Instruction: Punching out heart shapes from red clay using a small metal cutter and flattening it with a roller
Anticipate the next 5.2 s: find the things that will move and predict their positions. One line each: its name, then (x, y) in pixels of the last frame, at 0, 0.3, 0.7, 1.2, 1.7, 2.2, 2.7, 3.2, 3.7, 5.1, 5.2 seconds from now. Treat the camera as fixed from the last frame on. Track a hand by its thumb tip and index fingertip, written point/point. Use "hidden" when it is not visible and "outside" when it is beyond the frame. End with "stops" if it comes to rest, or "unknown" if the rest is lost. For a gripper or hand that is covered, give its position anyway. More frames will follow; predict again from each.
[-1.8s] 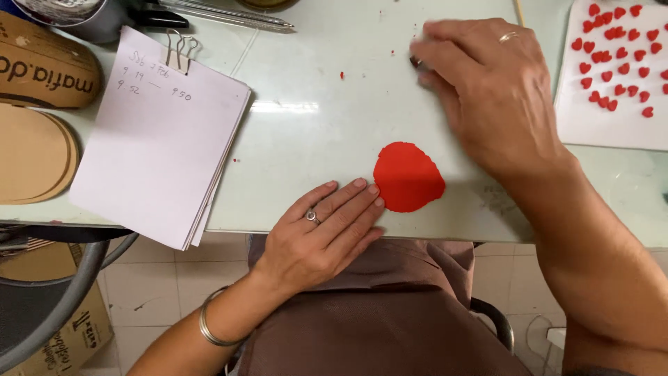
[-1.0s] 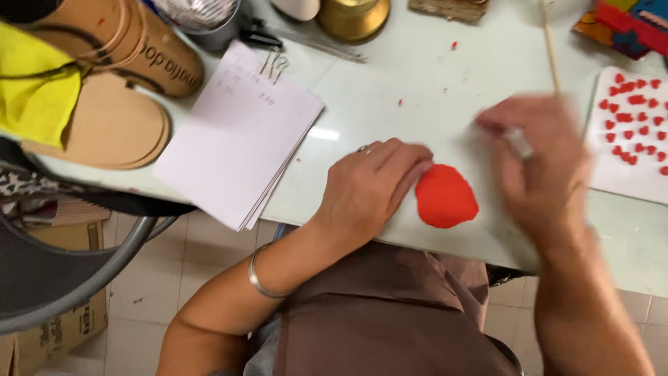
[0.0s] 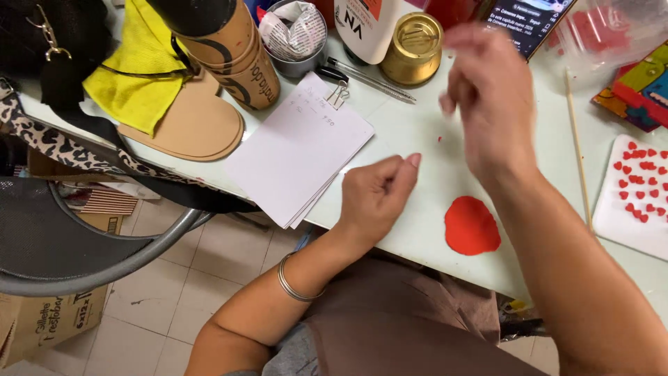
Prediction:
white lotion bottle with orange label: (365, 23) (360, 15) (533, 122) (560, 182) (576, 198) (565, 244) (575, 256) (617, 233) (597, 234) (365, 58) (365, 58)
left hand: (414, 161)/(384, 194) (362, 138)/(364, 124) (385, 172)/(402, 162) (421, 187)/(432, 173) (430, 185)/(435, 167) (435, 208)/(434, 190) (452, 191)/(433, 183) (447, 181)/(462, 167) (443, 194)/(459, 163) (426, 177)/(428, 161) (427, 179)/(428, 164)
right hand: (459, 69)/(447, 41) (345, 0)/outside (492, 138)/(517, 108) (552, 183)/(533, 170) (588, 206)/(569, 159) (529, 242)/(569, 257) (549, 256)/(627, 248) (598, 239)/outside (554, 218)/(632, 203) (384, 272)/(386, 210) (371, 289)/(373, 231)

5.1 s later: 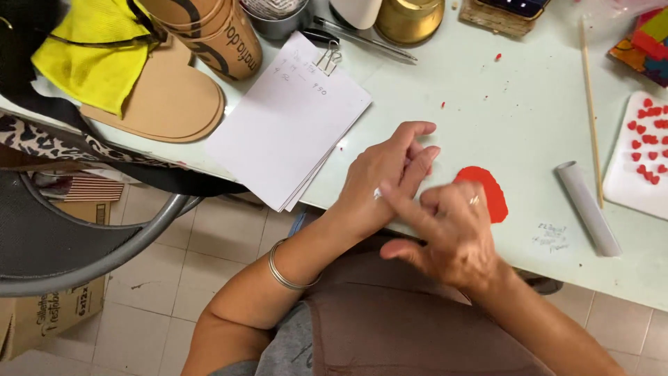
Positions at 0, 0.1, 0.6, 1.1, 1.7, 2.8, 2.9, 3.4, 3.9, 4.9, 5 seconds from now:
small metal heart cutter: hidden hidden hidden hidden hidden hidden hidden (503, 197) (500, 176) (477, 173) (476, 173)
left hand: (432, 152)/(431, 133) (433, 153)/(432, 136) (445, 163)/(445, 146) (441, 156)/(437, 135) (442, 154)/(438, 133) (442, 159)/(431, 131) (442, 158)/(431, 131) (446, 167)/(446, 148) (456, 197)/(463, 183) (450, 188)/(457, 180) (450, 189)/(455, 181)
right hand: (388, 256)/(389, 189) (376, 274)/(375, 213) (395, 265)/(395, 206) (388, 270)/(402, 209) (406, 260)/(414, 211) (415, 222)/(410, 212) (414, 220)/(413, 211) (517, 197)/(513, 194) (513, 178)/(506, 172) (505, 178)/(484, 164) (501, 178)/(482, 164)

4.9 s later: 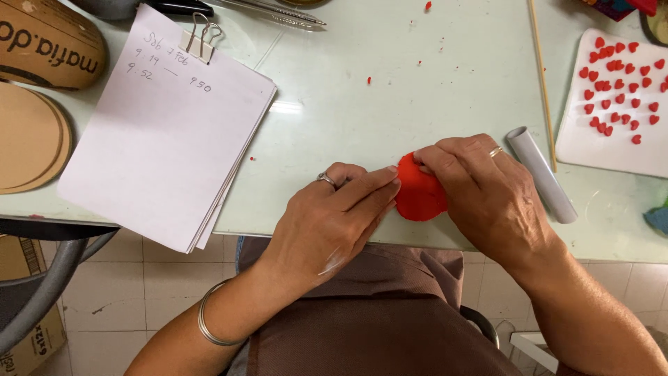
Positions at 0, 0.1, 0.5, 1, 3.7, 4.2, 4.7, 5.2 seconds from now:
small metal heart cutter: (419, 162) (418, 161) (417, 162) (466, 161) hidden (476, 238) (489, 195) (502, 208)
right hand: (450, 162)/(425, 151) (446, 163)/(422, 152) (443, 164)/(421, 154) (475, 161)/(471, 153) (532, 297)/(542, 311) (476, 239)/(491, 230) (507, 201)/(487, 191) (460, 200)/(451, 184)

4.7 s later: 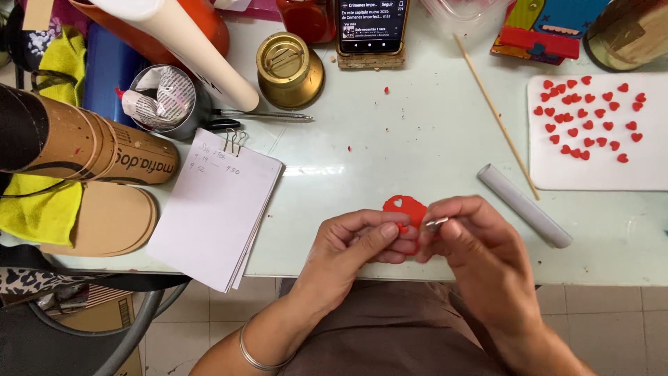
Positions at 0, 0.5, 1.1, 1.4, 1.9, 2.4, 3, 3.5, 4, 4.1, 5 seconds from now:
small metal heart cutter: (436, 222) (457, 233) (466, 241) (488, 234) (522, 223) (552, 213) hidden hidden hidden hidden hidden
small red clay heart: (403, 229) (402, 223) (406, 236) (461, 206) (547, 160) stops
left hand: (393, 229)/(409, 221) (393, 223)/(403, 218) (406, 238)/(417, 229) (393, 229)/(402, 224) (388, 234)/(398, 229) (367, 227)/(375, 217) (322, 320)/(321, 308) (335, 290)/(338, 276) (338, 294)/(347, 281) (351, 313)/(360, 295) (403, 289)/(407, 274)
right hand: (449, 226)/(436, 219) (418, 229)/(415, 218) (429, 238)/(421, 241) (502, 205)/(499, 201) (570, 160)/(563, 163) (570, 204)/(551, 199) (448, 331)/(448, 319) (339, 265)/(335, 255) (372, 287)/(365, 280) (395, 305)/(386, 305) (407, 289)/(403, 286)

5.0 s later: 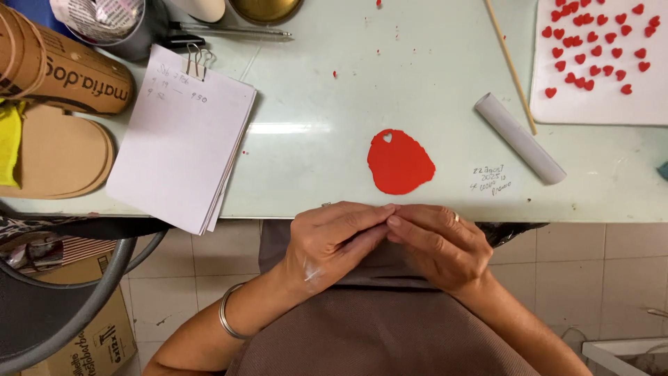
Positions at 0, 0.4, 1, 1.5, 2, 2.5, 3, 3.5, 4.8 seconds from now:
small metal heart cutter: hidden (403, 211) (361, 252) (355, 247) (387, 147) (390, 144) (393, 141) (396, 139) hidden
left hand: (391, 227)/(395, 210) (390, 221)/(396, 207) (365, 189)/(385, 168) (372, 182)/(384, 168) (376, 207)/(371, 175) (373, 206)/(367, 175) (372, 205)/(367, 175) (369, 203)/(368, 173) unknown
right hand: (394, 227)/(391, 223) (406, 219)/(408, 203) (373, 253)/(368, 243) (378, 250)/(369, 244) (409, 140)/(389, 140) (398, 145)/(379, 139) (404, 145)/(376, 141) (406, 140)/(403, 131) (512, 222)/(497, 198)

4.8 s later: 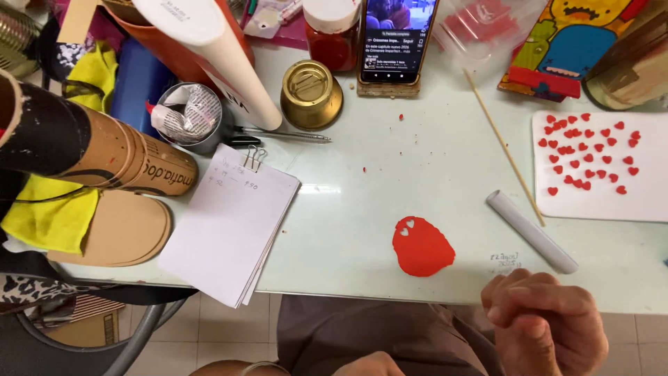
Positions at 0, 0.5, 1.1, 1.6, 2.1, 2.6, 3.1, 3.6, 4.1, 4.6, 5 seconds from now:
small metal heart cutter: hidden hidden (468, 358) (449, 315) (455, 265) hidden hidden hidden (491, 236) hidden hidden
gray tube roller: (531, 232) (531, 232) (531, 232) (531, 232) (531, 232) (531, 232) (531, 232) (531, 232) (531, 232) (541, 236) (424, 276)
small red clay heart: hidden hidden hidden (444, 299) (418, 256) (423, 258) (564, 209) (557, 201) stops
right hand: (535, 325)/(518, 299) (514, 328)/(509, 313) (499, 358)/(484, 336) (462, 316)/(466, 302) (465, 251)/(438, 248) (434, 263)/(426, 257) (568, 213)/(570, 208) (619, 224)/(626, 211) (484, 242)/(475, 215) (545, 251)/(562, 236) (433, 286)/(435, 259)

